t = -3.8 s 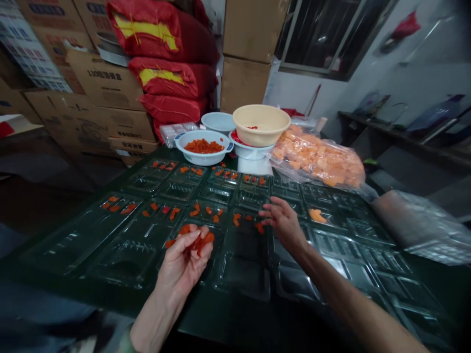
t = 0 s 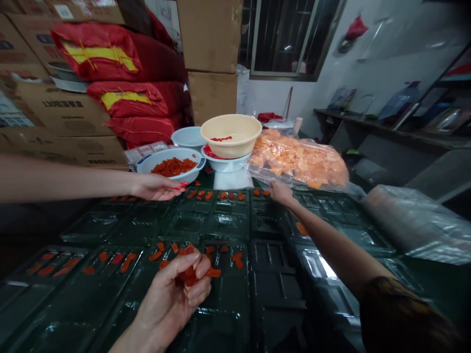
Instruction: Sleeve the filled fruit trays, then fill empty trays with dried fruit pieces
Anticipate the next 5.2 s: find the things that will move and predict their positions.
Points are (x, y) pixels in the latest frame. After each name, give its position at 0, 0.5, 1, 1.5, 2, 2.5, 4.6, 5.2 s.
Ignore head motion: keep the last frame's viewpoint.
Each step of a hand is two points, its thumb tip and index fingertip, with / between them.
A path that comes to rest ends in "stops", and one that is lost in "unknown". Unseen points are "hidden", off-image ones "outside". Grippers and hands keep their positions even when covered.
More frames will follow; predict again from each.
handful of red-orange dried fruit pieces: (190, 271) (191, 272) (196, 270) (203, 263) (204, 262) (222, 258) (249, 211) (254, 214)
left hand: (199, 254)/(190, 270) (203, 255)/(193, 271) (206, 256)/(196, 270) (213, 248)/(204, 261) (212, 249)/(204, 260) (231, 246)/(224, 253) (254, 202)/(258, 203) (258, 208)/(262, 204)
right hand: (265, 188)/(266, 189) (271, 186)/(271, 190) (274, 180)/(274, 181) (267, 189)/(269, 190) (275, 185)/(277, 187) (287, 187)/(289, 184) (306, 184)/(308, 187) (314, 180)/(314, 182)

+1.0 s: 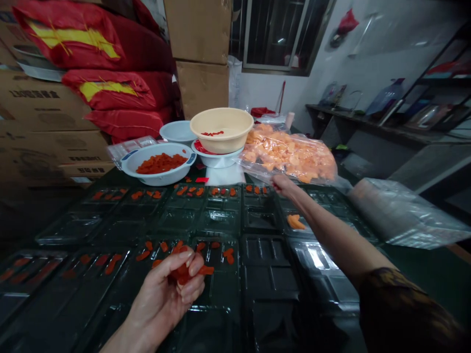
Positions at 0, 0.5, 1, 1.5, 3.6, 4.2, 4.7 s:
handful of red-orange dried fruit pieces: (183, 269) (190, 262) (191, 260) (211, 255) (239, 207) (244, 209) (266, 212)
left hand: (193, 254)/(184, 269) (201, 246)/(191, 260) (200, 247)/(192, 258) (220, 243)/(213, 250) (244, 197)/(249, 198) (248, 203)/(252, 199) (273, 202)/(275, 204)
right hand: (266, 175)/(266, 176) (259, 184)/(261, 185) (266, 180)/(269, 182) (278, 181)/(280, 179) (297, 179)/(298, 182) (304, 175)/(304, 176) (322, 178)/(322, 179)

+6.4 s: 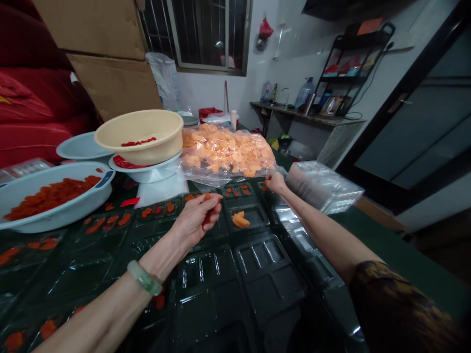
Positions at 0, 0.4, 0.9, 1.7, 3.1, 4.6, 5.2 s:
handful of red-orange dried fruit pieces: (208, 202) (207, 207) (209, 215) (247, 246) (182, 315) (254, 291) hidden
left hand: (220, 200)/(220, 198) (220, 202)/(221, 204) (217, 200)/(223, 203) (260, 247)/(258, 248) (191, 305)/(198, 286) (284, 296)/(288, 296) (292, 340)/(309, 352)

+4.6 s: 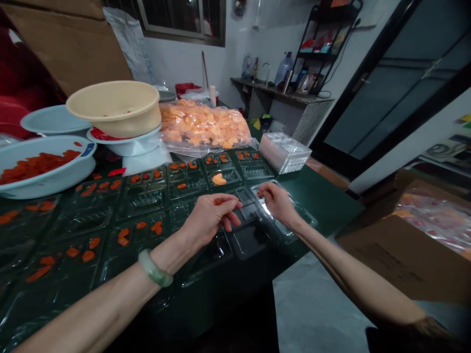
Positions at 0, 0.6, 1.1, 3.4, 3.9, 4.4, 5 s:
handful of red-orange dried fruit pieces: hidden hidden hidden hidden (0, 157) outside (78, 329)
small oblong dried fruit piece: (182, 185) (182, 185) (182, 185) (182, 185) (180, 185) (177, 202) hidden
left hand: (239, 203)/(241, 203) (243, 225)/(251, 226) (224, 212)/(228, 206) unknown
right hand: (261, 194)/(258, 194) (238, 236)/(236, 237) (252, 193)/(251, 185) (204, 191)/(202, 191) (182, 187)/(183, 185) (179, 200)/(183, 200) (76, 303)/(80, 293)

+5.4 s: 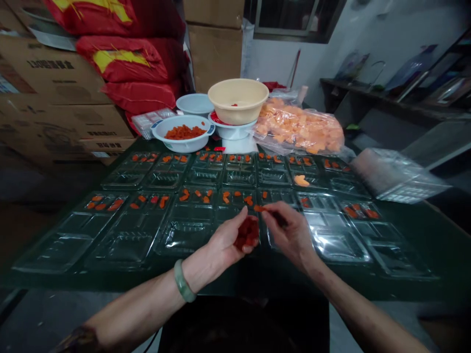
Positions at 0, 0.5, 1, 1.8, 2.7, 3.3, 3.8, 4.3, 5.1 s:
handful of red-orange dried fruit pieces: (247, 232) (254, 234) (246, 200) (221, 213) (234, 217) (231, 218) (228, 221) (203, 215) (220, 217)
left hand: (248, 206)/(253, 224) (264, 212)/(267, 213) (255, 186)/(259, 185) (224, 196)/(225, 197) (238, 202)/(240, 201) (233, 203)/(235, 202) (231, 205)/(233, 205) (205, 203)/(206, 201) (221, 203)/(223, 201)
right hand: (266, 210)/(262, 211) (270, 199)/(256, 204) unknown

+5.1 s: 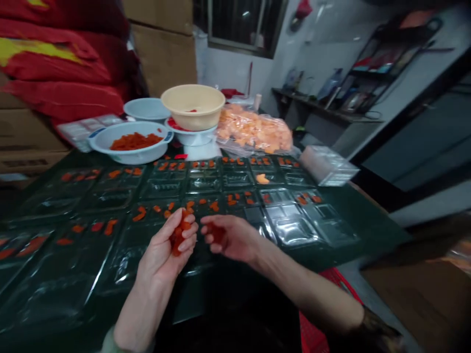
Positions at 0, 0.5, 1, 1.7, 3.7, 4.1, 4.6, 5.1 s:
handful of red-orange dried fruit pieces: (180, 232) (237, 220) (283, 195) (267, 185) (231, 180) (216, 186) (199, 190) hidden
left hand: (181, 216)/(182, 215) (239, 207)/(244, 204) (292, 188)/(290, 185) (273, 176)/(275, 177) (234, 169)/(242, 171) (225, 173)/(228, 173) (204, 179)/(210, 178) (211, 180)/(216, 184)
right hand: (215, 219)/(208, 217) (300, 206)/(298, 207) (305, 192)/(303, 187) (289, 197)/(287, 196) (298, 156)/(300, 158) (277, 155)/(276, 155) unknown

